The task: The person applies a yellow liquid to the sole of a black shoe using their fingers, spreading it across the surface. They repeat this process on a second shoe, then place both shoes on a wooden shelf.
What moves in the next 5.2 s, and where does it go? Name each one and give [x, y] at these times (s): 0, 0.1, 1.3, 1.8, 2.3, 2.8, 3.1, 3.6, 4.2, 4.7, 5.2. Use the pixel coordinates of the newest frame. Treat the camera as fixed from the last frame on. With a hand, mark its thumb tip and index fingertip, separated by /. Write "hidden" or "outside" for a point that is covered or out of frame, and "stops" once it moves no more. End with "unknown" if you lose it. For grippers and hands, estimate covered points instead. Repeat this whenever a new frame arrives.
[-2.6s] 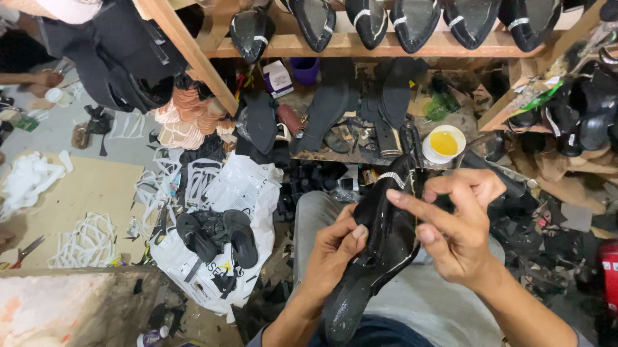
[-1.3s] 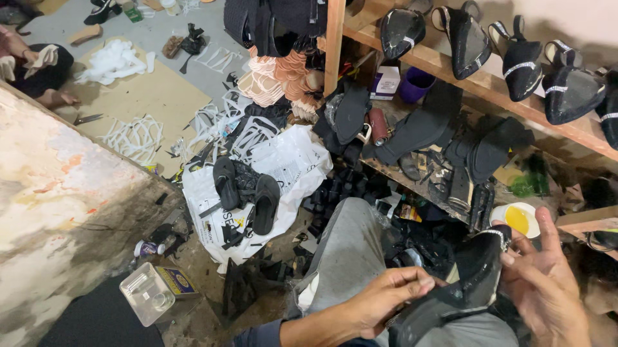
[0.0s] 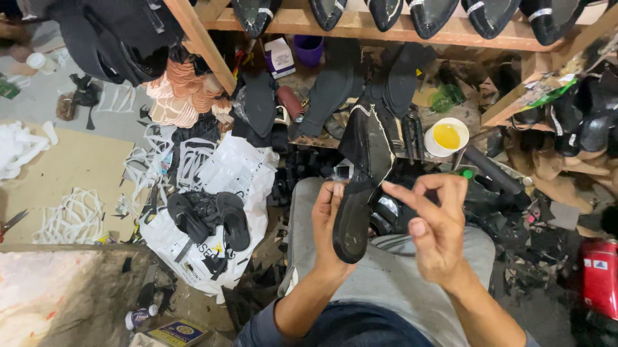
black slingback shoe: [363, 178] [368, 181] [361, 185] [364, 187] [362, 184] [331, 202] [337, 192] [373, 180] [381, 183] [381, 202] [381, 236]
left hand: [337, 188]/[351, 195] [343, 188]/[358, 195] [335, 191]/[350, 198] [338, 194]/[355, 200] [334, 196]/[350, 200] [313, 212]/[314, 212] [314, 199]/[322, 198] [346, 180]/[355, 188] [349, 182]/[354, 188] [357, 188]/[369, 192] [374, 203]/[388, 214]
right hand: [417, 222]/[395, 187] [395, 228]/[379, 186] [365, 251]/[359, 210] [365, 279]/[350, 247] [374, 223]/[366, 197] [433, 146]/[445, 145] [440, 142]/[439, 150] [362, 262]/[355, 212] [356, 273]/[343, 230] [360, 273]/[343, 227] [370, 272]/[344, 224]

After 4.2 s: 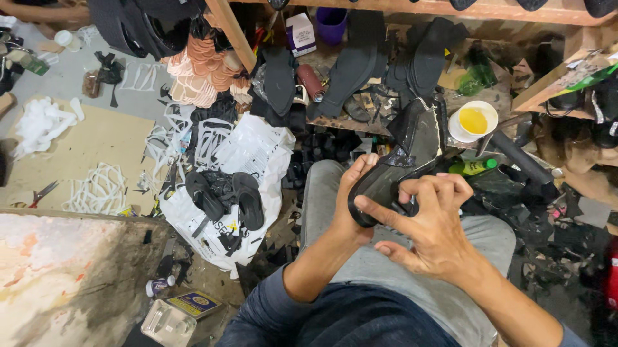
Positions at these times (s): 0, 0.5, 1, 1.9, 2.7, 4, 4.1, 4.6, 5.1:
black slingback shoe: [404, 159] [401, 180] [400, 215] [407, 232] [391, 219] [363, 179] [371, 178] [363, 178] [365, 175]
left hand: [369, 157]/[375, 164] [377, 166]/[389, 170] [394, 181]/[409, 193] [398, 199]/[395, 208] [388, 192]/[388, 202] [343, 182]/[352, 184] [359, 183]/[365, 184] [347, 177]/[355, 180] [343, 170]/[357, 177]
right hand: [374, 247]/[363, 203] [378, 247]/[363, 200] [389, 246]/[364, 197] [400, 236]/[371, 198] [399, 244]/[376, 204] [461, 117]/[446, 124] [442, 136]/[431, 126] [381, 174]/[366, 164] [443, 140]/[396, 142]

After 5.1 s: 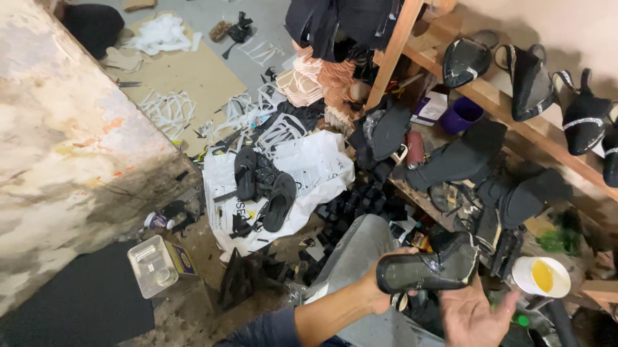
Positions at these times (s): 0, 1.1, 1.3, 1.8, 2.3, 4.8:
black slingback shoe: [430, 267] [441, 257] [428, 242] [437, 139] outside [421, 44]
left hand: [411, 248]/[420, 263] [380, 280]/[389, 267] [373, 268]/[383, 254] [380, 182]/[397, 166] outside [402, 55]/[402, 54]
right hand: [524, 287]/[467, 255] [545, 271]/[497, 245] [443, 274]/[449, 257] [501, 328]/[509, 320] [499, 334]/[511, 331] unknown

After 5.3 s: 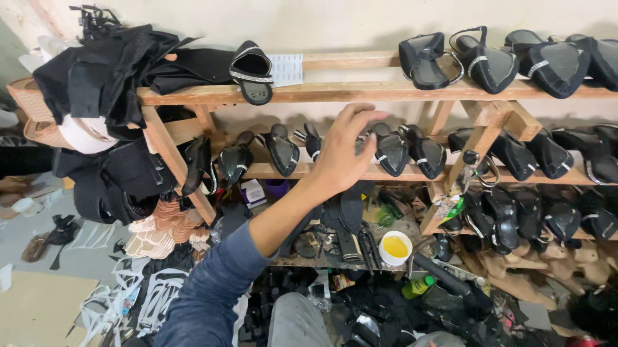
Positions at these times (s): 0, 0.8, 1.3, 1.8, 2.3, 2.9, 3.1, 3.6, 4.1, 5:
black slingback shoe: [252, 71] [249, 63] [395, 328] outside [328, 314] outside outside outside [344, 336] [343, 342]
left hand: [374, 138]/[384, 115] [248, 82]/[244, 79] [324, 297]/[339, 292] outside/[344, 305] [292, 286]/[340, 265] [298, 334]/outside outside [303, 313]/[330, 320] [324, 305]/[343, 312] [322, 311]/[342, 319]

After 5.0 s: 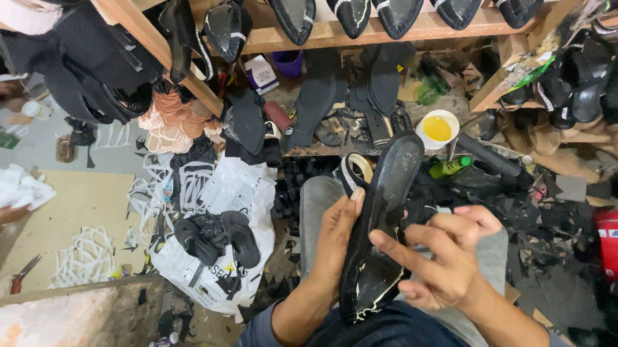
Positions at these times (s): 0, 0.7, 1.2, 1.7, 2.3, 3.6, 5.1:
black slingback shoe: [379, 229] [380, 235] [373, 256] [286, 251] [305, 254] [373, 221] [370, 223]
left hand: [353, 199]/[377, 206] [358, 199]/[377, 211] [343, 225]/[388, 228] [252, 242]/[295, 231] [275, 237]/[311, 228] [347, 214]/[366, 198] [344, 209]/[365, 198]
right hand: [399, 280]/[382, 232] [413, 249]/[387, 215] [402, 190]/[427, 134] [480, 124]/[497, 101] [429, 122]/[438, 126] [408, 237]/[384, 193] [407, 279]/[372, 223]

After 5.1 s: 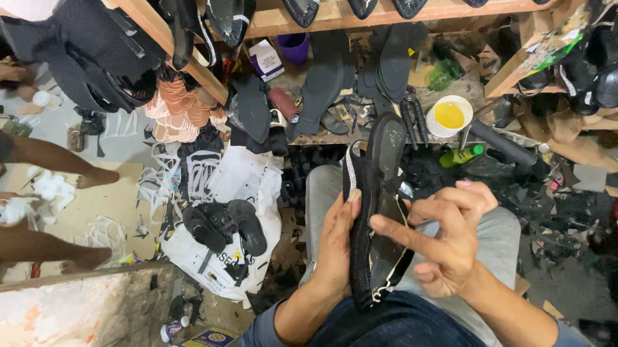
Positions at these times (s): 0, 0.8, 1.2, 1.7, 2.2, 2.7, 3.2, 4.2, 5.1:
black slingback shoe: [377, 212] [375, 217] [376, 219] [349, 225] [346, 203] [369, 186] [366, 192] [373, 197] [385, 168]
left hand: [349, 198]/[372, 187] [351, 190]/[374, 190] [353, 186]/[385, 192] [323, 204]/[351, 201] [318, 195]/[340, 186] [341, 178]/[360, 174] [343, 178]/[364, 180] [352, 180]/[376, 186] [333, 201]/[380, 179]
right hand: [414, 271]/[379, 212] [389, 279]/[366, 235] [387, 293]/[365, 254] [438, 121]/[451, 105] [438, 113]/[455, 119] [399, 253]/[367, 200] [380, 245]/[368, 196] [380, 283]/[363, 237] [435, 169]/[451, 120]

